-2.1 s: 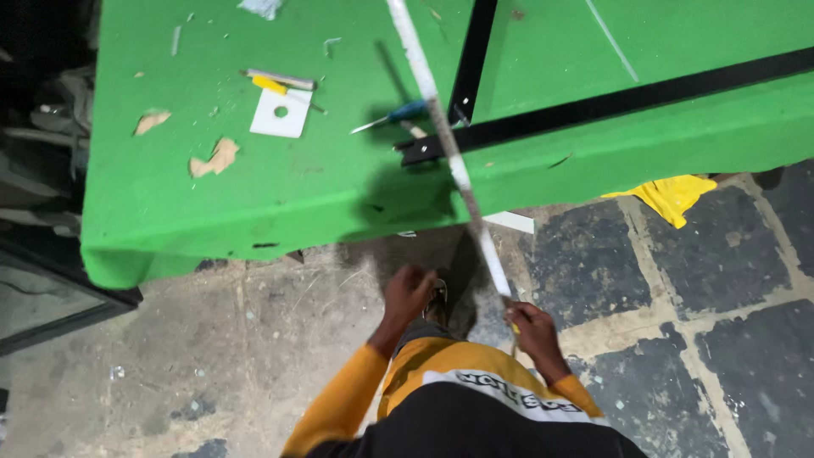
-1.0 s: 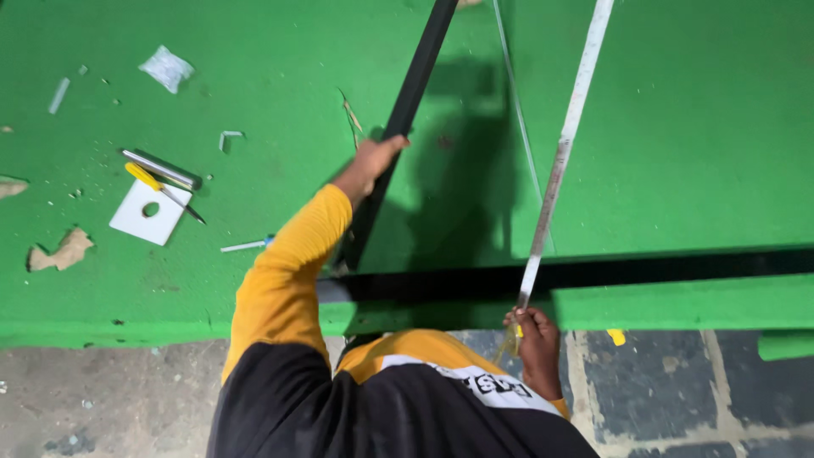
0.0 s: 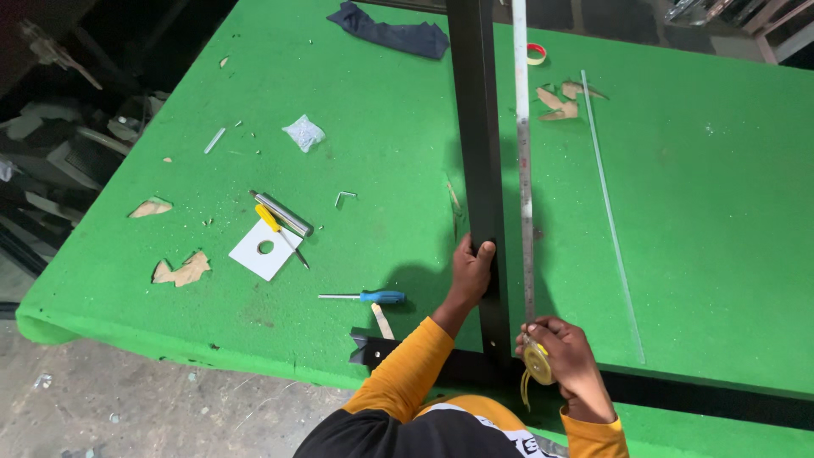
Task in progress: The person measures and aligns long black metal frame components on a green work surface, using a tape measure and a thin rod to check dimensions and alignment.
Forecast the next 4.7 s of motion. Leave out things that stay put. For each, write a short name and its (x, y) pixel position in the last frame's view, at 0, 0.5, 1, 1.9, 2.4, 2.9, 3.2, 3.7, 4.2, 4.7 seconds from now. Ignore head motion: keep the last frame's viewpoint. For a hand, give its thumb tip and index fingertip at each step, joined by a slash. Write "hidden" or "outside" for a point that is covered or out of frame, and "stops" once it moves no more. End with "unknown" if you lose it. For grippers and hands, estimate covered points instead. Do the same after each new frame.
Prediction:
yellow tape measure: (538, 361) (535, 356) (537, 355) (532, 368) (555, 425) (531, 410) (537, 406) (536, 406) (554, 386) (558, 400)
short black metal profile: (478, 146) (483, 143) (479, 142) (462, 159) (464, 267) (434, 227) (433, 224) (436, 218) (419, 208) (366, 224)
left hand: (490, 244)/(491, 236) (494, 246)/(496, 239) (492, 246)/(494, 234) (477, 238)/(484, 233) (409, 257)/(421, 261) (372, 247)/(425, 248) (370, 243)/(426, 247) (374, 240)/(425, 248) (365, 246)/(414, 242) (325, 245)/(366, 243)
right hand: (533, 326)/(527, 327) (531, 322)/(523, 324) (533, 321)/(524, 324) (529, 341)/(523, 345) (547, 410)/(548, 413) (536, 401)/(536, 405) (543, 398)/(543, 402) (540, 398)/(540, 405) (553, 376)/(560, 366) (562, 388)/(570, 383)

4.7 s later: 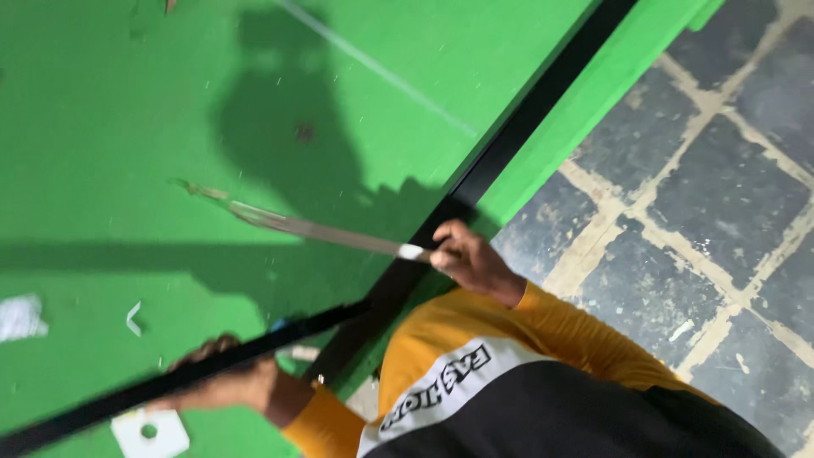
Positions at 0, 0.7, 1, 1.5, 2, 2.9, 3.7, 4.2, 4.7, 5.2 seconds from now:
yellow tape measure: (445, 257) (399, 199) (328, 171) (291, 175) stops
short black metal profile: (127, 398) (34, 429) outside (178, 269) (205, 169) (196, 168) (198, 180) (198, 180) (198, 180) hidden
long black metal profile: (502, 146) (502, 146) (502, 146) (502, 146) (502, 146) (497, 171) (471, 141) (430, 104) (400, 168) (393, 248)
left hand: (153, 414)/(178, 367) (174, 412)/(198, 368) (189, 389)/(211, 365) (250, 338)/(237, 348) (231, 218)/(194, 220) (218, 216)/(189, 214) (371, 280)/(344, 258) (337, 241)/(309, 220) (339, 261)/(312, 245) (356, 304)/(347, 296)
right hand: (434, 257)/(438, 238) (343, 235)/(350, 218) (298, 226)/(294, 210) (384, 247)/(386, 235) (471, 240)/(475, 231) (454, 242)/(458, 222) (419, 226)/(405, 185) (383, 188)/(368, 147) (395, 194)/(384, 163) (448, 214)/(441, 196)

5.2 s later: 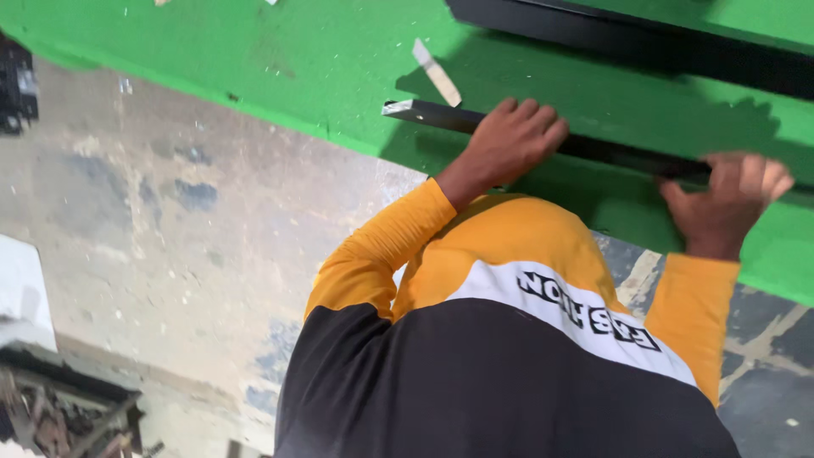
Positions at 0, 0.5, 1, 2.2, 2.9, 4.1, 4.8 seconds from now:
long black metal profile: (661, 165) (673, 212) (647, 225) (714, 254) (671, 242) outside outside
long black metal profile: (674, 48) (674, 48) (777, 80) (738, 141) (700, 161) outside outside
small cream-handled knife: (438, 74) (438, 74) (438, 74) (438, 74) (438, 74) outside outside
left hand: (544, 139)/(554, 124) (509, 168)/(501, 160) (513, 174)/(500, 163) (513, 172)/(502, 169) (519, 182)/(502, 164) outside (492, 173)/(492, 158)
right hand: (670, 190)/(703, 177) (610, 185)/(647, 179) (632, 82)/(673, 43) (609, 108)/(652, 120) (548, 119)/(583, 121) (590, 213)/(622, 198) (557, 183)/(575, 174)

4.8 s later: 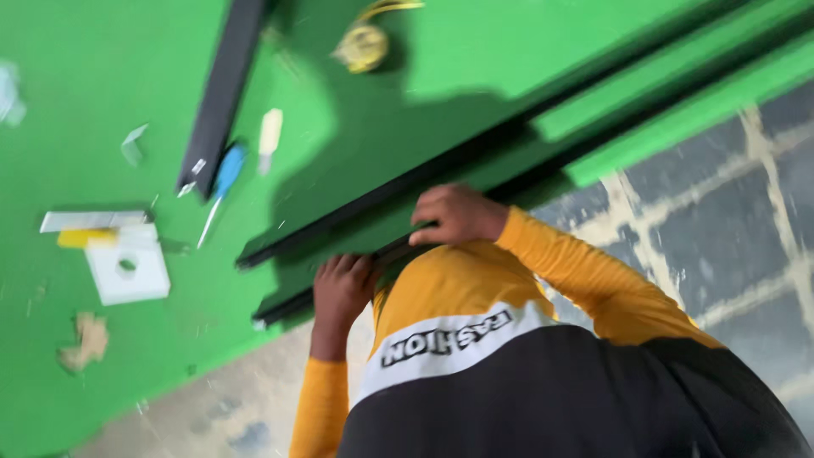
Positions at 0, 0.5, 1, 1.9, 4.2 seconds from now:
short black metal profile: (239, 45) (203, 98) (296, 108) (430, 124) (387, 172)
short black metal profile: hidden hidden outside outside (228, 104)
long black metal profile: (547, 168) (482, 208) (584, 204) (622, 130) (479, 231)
left hand: (377, 268)/(367, 260) (374, 271)/(364, 270) (432, 193)/(424, 181) (388, 271)/(389, 263) (386, 277)/(374, 274)
right hand: (415, 240)/(422, 224) (266, 99)/(230, 71) unknown

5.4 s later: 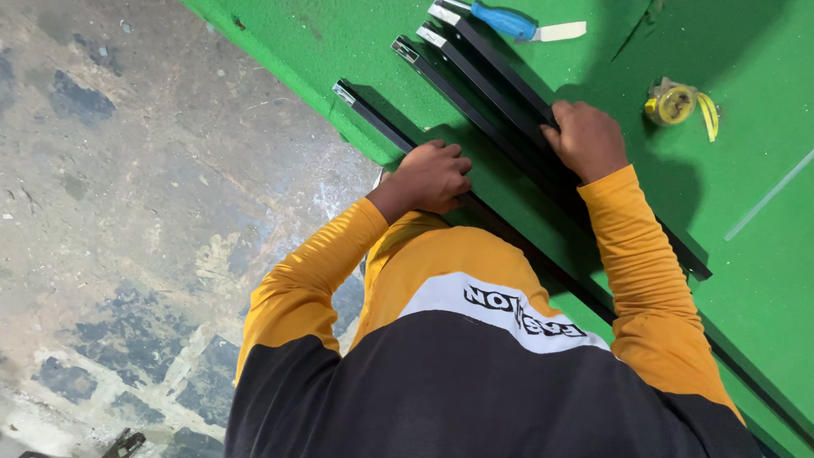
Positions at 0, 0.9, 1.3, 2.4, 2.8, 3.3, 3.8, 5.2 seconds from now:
short black metal profile: (566, 140) (585, 149) (585, 149) (593, 145) (584, 146) stops
long black metal profile: (572, 286) (625, 319) (607, 301) (627, 321) (629, 323) (605, 310) (617, 315) (388, 136)
long black metal profile: (591, 235) (638, 267) (642, 266) (634, 280) stops
thin translucent rod: (778, 188) (778, 188) (778, 188) (778, 188) (778, 188) outside outside (455, 218)
left hand: (457, 205)/(455, 189) (459, 202)/(456, 192) (471, 201)/(469, 189) (467, 202)/(463, 188) (466, 204)/(463, 189) (466, 206)/(464, 189) (466, 204)/(465, 186) (389, 207)/(395, 202)
right hand: (543, 128)/(561, 119) (524, 186)/(536, 163) (528, 193)/(546, 181) (585, 168)/(611, 158) (583, 162)/(594, 150) (780, 190)/(798, 192) (787, 207)/(777, 203) outside

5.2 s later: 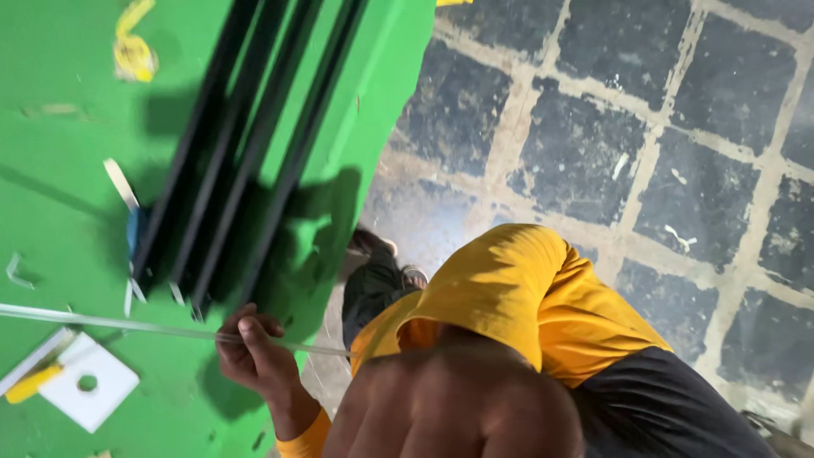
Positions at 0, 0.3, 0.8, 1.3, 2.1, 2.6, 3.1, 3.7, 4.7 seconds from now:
long black metal profile: (324, 76) (324, 76) (324, 76) (324, 76) (324, 76) (324, 76) (225, 332) (223, 332) (228, 321)
thin translucent rod: (108, 322) (169, 450) outside outside outside outside outside outside outside
left hand: (242, 320)/(248, 310) (263, 396)/(267, 383) outside outside outside outside (186, 450)/(195, 453) (188, 446)/(193, 457) (200, 413)/(201, 422)
right hand: outside outside outside outside (224, 357)/(222, 367) (213, 386)/(211, 394) (235, 307)/(249, 310) (228, 310)/(246, 310) (243, 325)/(234, 300)

